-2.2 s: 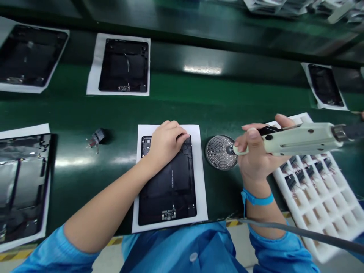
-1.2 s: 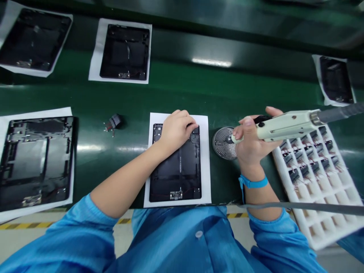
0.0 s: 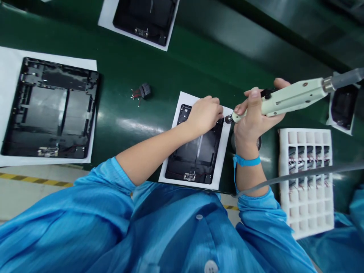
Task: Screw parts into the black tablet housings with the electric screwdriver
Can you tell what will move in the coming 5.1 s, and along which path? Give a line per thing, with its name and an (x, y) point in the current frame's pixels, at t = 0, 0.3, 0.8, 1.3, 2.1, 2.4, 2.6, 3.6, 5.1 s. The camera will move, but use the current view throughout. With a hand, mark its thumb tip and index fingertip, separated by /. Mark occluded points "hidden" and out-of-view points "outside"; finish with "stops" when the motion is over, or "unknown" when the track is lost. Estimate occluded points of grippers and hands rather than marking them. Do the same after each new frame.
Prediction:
pale green electric screwdriver: (290, 99) (289, 98) (306, 102) (293, 101) (329, 135) (313, 138) (309, 139) (285, 95) (305, 104)
left hand: (220, 113)/(218, 118) (219, 113)/(220, 118) (223, 122)/(224, 124) (220, 113)/(218, 120) (219, 113)/(216, 119) (220, 113)/(215, 118) (219, 114)/(215, 119) (220, 113)/(217, 119) (221, 121)/(222, 124)
right hand: (254, 92)/(273, 81) (255, 90)/(274, 81) (268, 89)/(289, 82) (258, 90)/(279, 80) (289, 114)/(303, 114) (280, 123)/(294, 120) (279, 123)/(293, 120) (253, 87)/(270, 73) (273, 89)/(289, 79)

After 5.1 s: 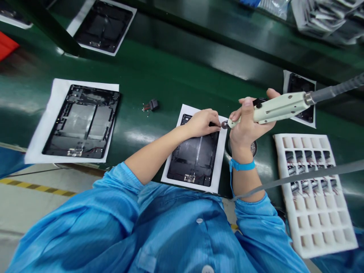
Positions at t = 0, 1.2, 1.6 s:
pale green electric screwdriver: (279, 108) (275, 109) (262, 106)
left hand: (219, 128)/(219, 131) (215, 127)/(221, 127) (207, 121)/(219, 123)
right hand: (250, 98)/(266, 91) (247, 100)/(260, 93) (236, 101)/(252, 90)

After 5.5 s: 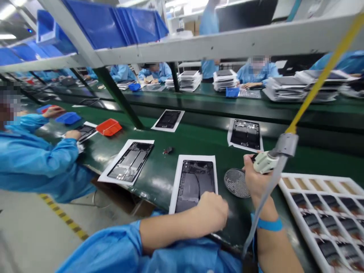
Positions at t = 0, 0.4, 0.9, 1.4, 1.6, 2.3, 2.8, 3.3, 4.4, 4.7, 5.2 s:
pale green electric screwdriver: (264, 162) (268, 163) (272, 163) (268, 161) (272, 162) (271, 163) (258, 152) (237, 142) (234, 144) stops
small black wired part: hidden hidden (170, 153) (185, 156) (200, 159) hidden hidden hidden hidden hidden hidden
left hand: (223, 219)/(220, 215) (173, 154)/(175, 152) (169, 153)/(168, 154) (187, 155)/(183, 155) (201, 160)/(199, 159) (212, 162)/(211, 165) (215, 163)/(214, 165) (215, 163)/(216, 166) (218, 169)/(217, 170) (217, 168)/(217, 169) (214, 168)/(216, 170)
right hand: (244, 155)/(253, 155) (245, 157)/(256, 153) (248, 155)/(261, 155) (246, 154)/(259, 154) (248, 154)/(258, 153) (246, 155)/(261, 154) (237, 146)/(248, 144) (219, 141)/(229, 137) (218, 143)/(226, 139) (216, 144)/(225, 138) (214, 144)/(226, 139)

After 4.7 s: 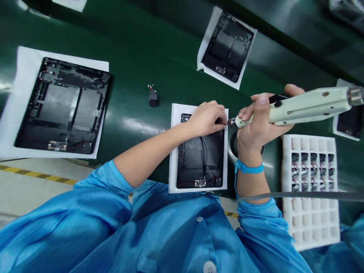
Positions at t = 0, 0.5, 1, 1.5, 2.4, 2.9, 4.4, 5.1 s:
pale green electric screwdriver: (304, 107) (300, 107) (289, 105) (276, 104) (296, 114) (317, 130) (308, 126) (306, 126)
left hand: (222, 125)/(222, 127) (219, 124)/(221, 127) (217, 117)/(222, 119) (218, 122)/(220, 123) (221, 123)/(219, 130) (206, 110)/(211, 100) (211, 109)/(211, 113) (211, 110)/(211, 114)
right hand: (262, 97)/(280, 87) (263, 98)/(278, 88) (256, 96)/(270, 89) (245, 94)/(258, 90) (282, 94)/(279, 97) (300, 109)/(298, 112) (265, 115)/(269, 119) (261, 117)/(267, 120)

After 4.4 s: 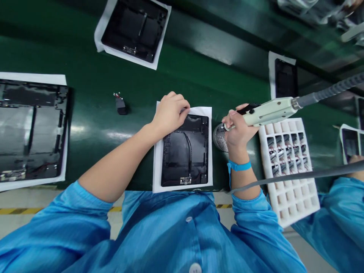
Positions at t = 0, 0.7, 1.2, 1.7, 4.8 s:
pale green electric screwdriver: (268, 112) (267, 113) (274, 92) (250, 97) (261, 117)
black tablet housing: (135, 28) (135, 28) (135, 28) (135, 28) (175, 138)
left hand: (187, 109)/(188, 113) (187, 109)/(188, 114) (188, 109)/(189, 112) (188, 109)/(190, 114) (157, 168)/(149, 154)
right hand: (233, 107)/(238, 111) (230, 110)/(237, 112) (233, 87)/(235, 92) (218, 91)/(220, 99) (242, 112)/(243, 116)

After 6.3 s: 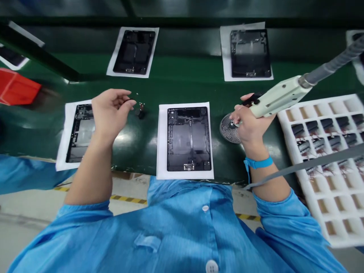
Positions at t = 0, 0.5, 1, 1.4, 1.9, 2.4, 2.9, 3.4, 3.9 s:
pale green electric screwdriver: (278, 97) (270, 98) (267, 99) (297, 93) (293, 94) (251, 61) (244, 65) (279, 71) (274, 94)
small black wired part: (129, 96) (166, 109) (202, 114) hidden hidden hidden hidden hidden hidden
left hand: (138, 103)/(133, 96) (172, 110)/(165, 107) (211, 116)/(201, 118) (204, 110)/(201, 113) (209, 107)/(205, 110) stops
right hand: (235, 102)/(241, 103) (230, 103)/(238, 107) (229, 104)/(237, 106) (246, 97)/(252, 98) (243, 98)/(250, 99) (214, 73)/(222, 76) (207, 79)/(216, 83) (225, 84)/(235, 87) (234, 100)/(240, 101)

